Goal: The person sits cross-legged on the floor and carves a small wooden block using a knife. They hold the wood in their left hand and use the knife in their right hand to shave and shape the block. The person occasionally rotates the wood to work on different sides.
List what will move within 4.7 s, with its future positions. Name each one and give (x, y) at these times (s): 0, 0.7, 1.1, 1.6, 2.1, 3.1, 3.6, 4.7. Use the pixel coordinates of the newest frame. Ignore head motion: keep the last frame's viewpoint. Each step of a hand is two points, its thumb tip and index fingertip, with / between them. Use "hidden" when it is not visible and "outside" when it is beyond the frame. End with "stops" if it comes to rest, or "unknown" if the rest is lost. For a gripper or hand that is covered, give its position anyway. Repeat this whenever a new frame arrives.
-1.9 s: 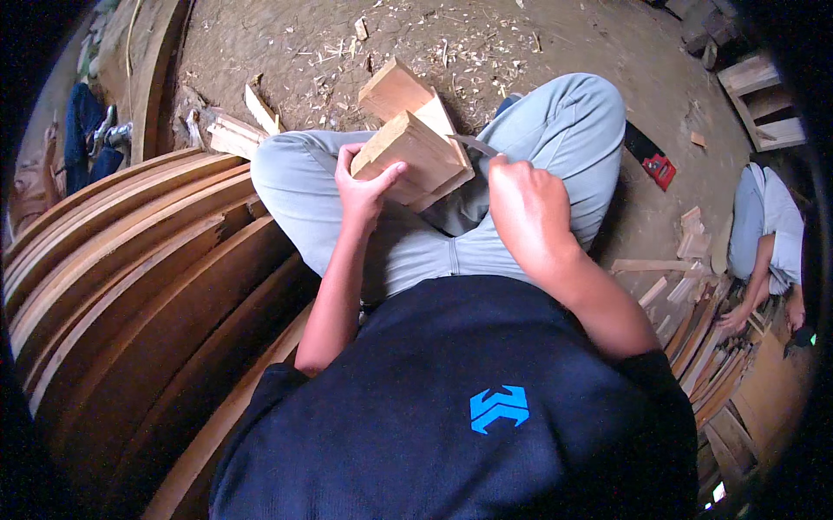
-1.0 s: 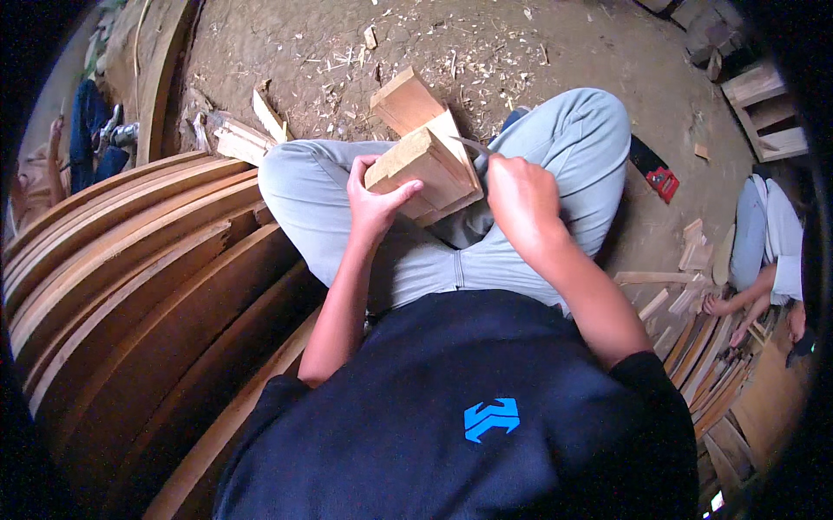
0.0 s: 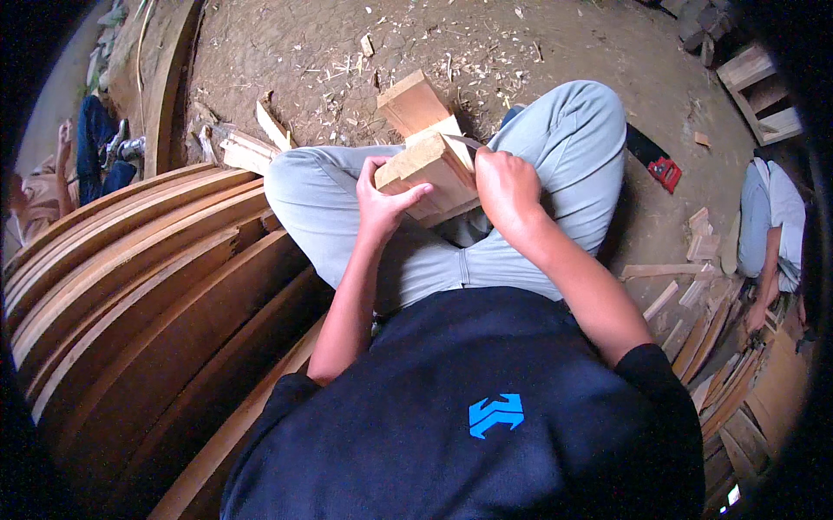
carving knife: (474, 146) (472, 129) (479, 137) (479, 135) (466, 127) (464, 121) (468, 121) (513, 163)
left hand: (429, 186)/(396, 168) (418, 182)/(386, 166) (412, 181)/(384, 168) (397, 171)/(374, 164) stops
right hand: (491, 166)/(491, 168) (488, 146)/(488, 150) (494, 155)/(494, 161) (497, 155)/(495, 161) (483, 142)/(482, 151) (481, 136)/(480, 143) (484, 135)/(483, 141) (534, 170)/(548, 176)

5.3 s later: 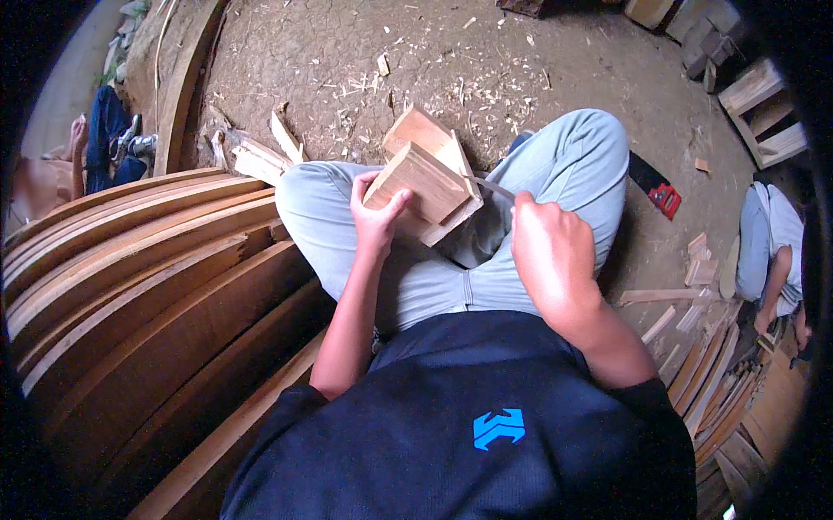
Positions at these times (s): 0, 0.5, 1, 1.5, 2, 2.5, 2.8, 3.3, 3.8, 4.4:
carving knife: (505, 194) (488, 170) (496, 176) (483, 163) (491, 164) (478, 152) (483, 153) (481, 154) (475, 154) (482, 158)
right hand: (521, 210)/(529, 216) (513, 190)/(514, 191) (516, 190)/(518, 198) (507, 176)/(507, 182) (505, 167)/(511, 174) (496, 161)/(495, 168) stops

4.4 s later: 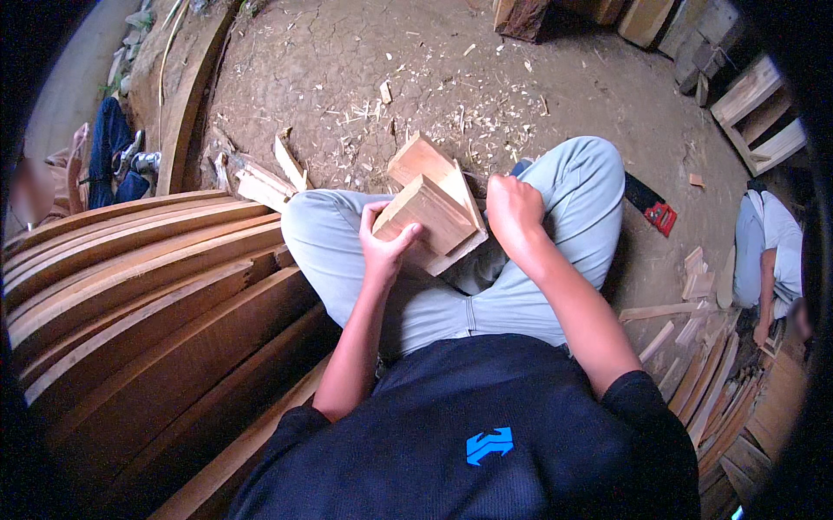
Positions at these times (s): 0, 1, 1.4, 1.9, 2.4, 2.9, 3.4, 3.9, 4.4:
carving knife: (483, 186) (474, 180) (475, 173) (474, 179) (470, 172) (490, 194) (523, 223) (521, 232) (514, 246)
right hand: (500, 191)/(499, 196) (491, 182)/(491, 190) (491, 177)/(491, 184) (490, 182)/(489, 190) (485, 175)/(485, 181) (508, 193)/(511, 200) (543, 240)/(550, 244) (548, 253)/(548, 256) (536, 271)/(543, 274)

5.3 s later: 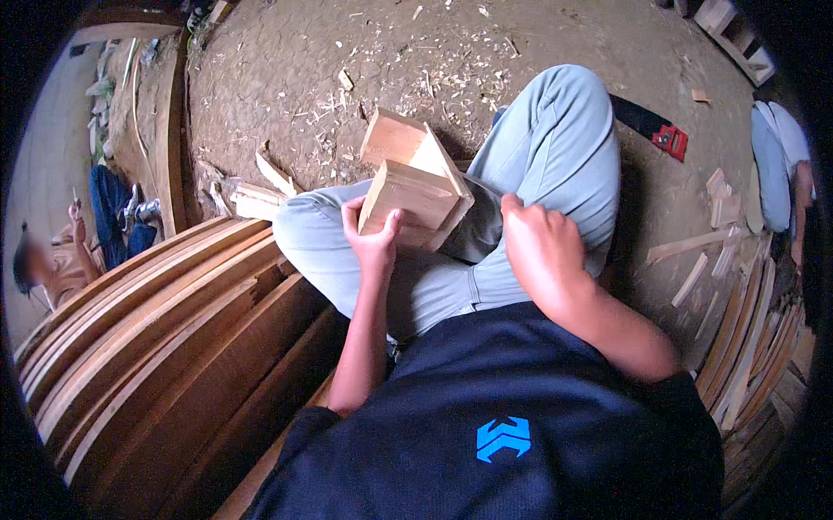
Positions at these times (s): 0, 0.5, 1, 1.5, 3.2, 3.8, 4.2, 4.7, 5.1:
wooden block: (414, 179) (411, 180) (413, 180) (413, 180) (366, 179) (366, 182) (368, 180) (351, 154) (358, 146)
carving knife: (492, 192) (499, 197) (491, 194) (479, 172) (436, 157) (464, 153) (447, 166) (425, 142) (419, 117)
left hand: (400, 208)/(370, 201) (393, 207)/(366, 202) (396, 208)/(370, 200) (399, 207)/(369, 200) (331, 204)/(334, 197) (339, 204)/(334, 197) (341, 201)/(336, 194) (323, 161)/(274, 175) (303, 135)/(302, 131)
right hand: (521, 218)/(521, 221) (530, 214)/(530, 216) (519, 216)/(519, 221) (508, 191)/(509, 194) (451, 168)/(459, 168) (490, 168)/(494, 159) (468, 178)/(473, 172) (436, 155)/(442, 150) (427, 136)/(433, 116)

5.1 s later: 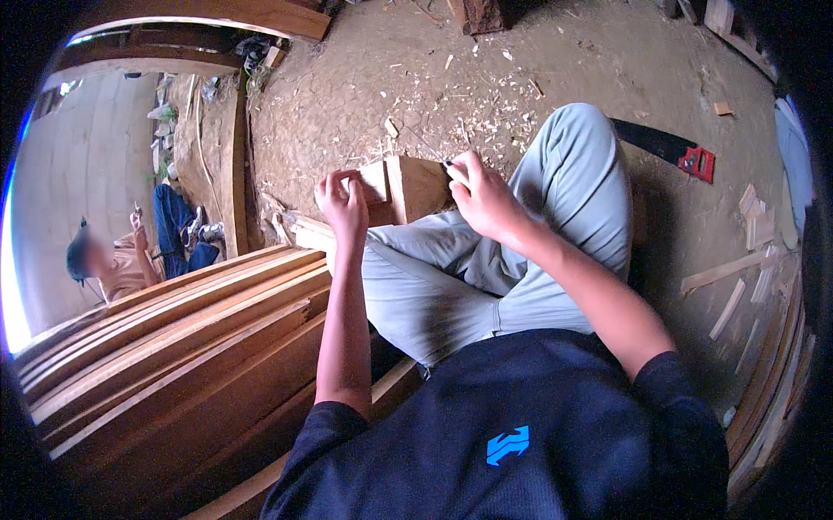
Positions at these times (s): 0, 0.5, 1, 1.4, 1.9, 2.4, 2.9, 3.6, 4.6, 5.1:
wooden block: (401, 190) (400, 191) (403, 191) (402, 193) (401, 191) (402, 190) (401, 189) (399, 191) (390, 206) (391, 207)
carving knife: (448, 165) (444, 182) (453, 188) (437, 183) (442, 187) (445, 184) (452, 188) (450, 192) (439, 199) (429, 190)
left hand: (353, 179)/(353, 176) (351, 174)/(348, 172) (351, 175)/(349, 172) (348, 177)/(347, 175) (350, 177)/(348, 175) (350, 175)/(349, 173) (350, 175)/(349, 174) (341, 184)/(340, 183) (334, 220)/(335, 215) (333, 223)/(335, 218)
right hand: (455, 182)/(460, 163) (454, 191)/(456, 185) (456, 195)/(459, 193) (445, 196)/(449, 190) (448, 200)/(450, 194) (452, 199)/(454, 189) (455, 194)/(455, 188) (460, 201)/(458, 195) (444, 207)/(444, 206) (441, 206)/(440, 202)

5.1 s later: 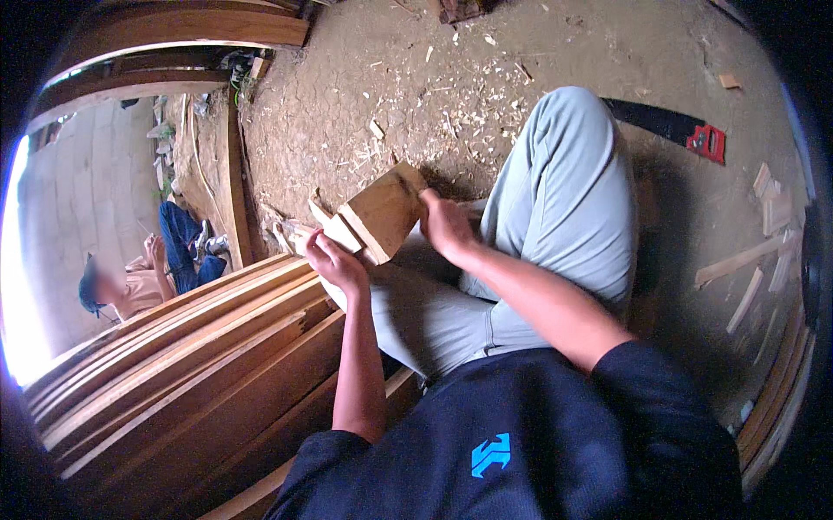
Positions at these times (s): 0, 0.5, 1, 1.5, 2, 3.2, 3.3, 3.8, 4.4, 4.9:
wooden block: (376, 214) (376, 215) (376, 218) (382, 227) (397, 236) stops
carving knife: (416, 192) (421, 198) (417, 198) (425, 189) (448, 204) (401, 217) (411, 224) (428, 227) (418, 220) (419, 223)
left hand: (318, 237)/(321, 231) (319, 237)/(319, 231) (321, 236)/(322, 232) (339, 226)/(341, 223) (381, 240)/(366, 239) (389, 255)/(369, 256) (396, 259)/(375, 257) (397, 258)/(376, 255) (387, 256)/(369, 253) (381, 255)/(365, 253)
right hand: (431, 209)/(429, 204) (432, 213)/(430, 207) (428, 210)/(429, 207) (437, 194)/(439, 188) (468, 213)/(471, 202) (419, 223)/(429, 222) (428, 234)/(442, 234) (447, 243)/(456, 236) (436, 232)/(448, 237) (437, 234)/(446, 234)

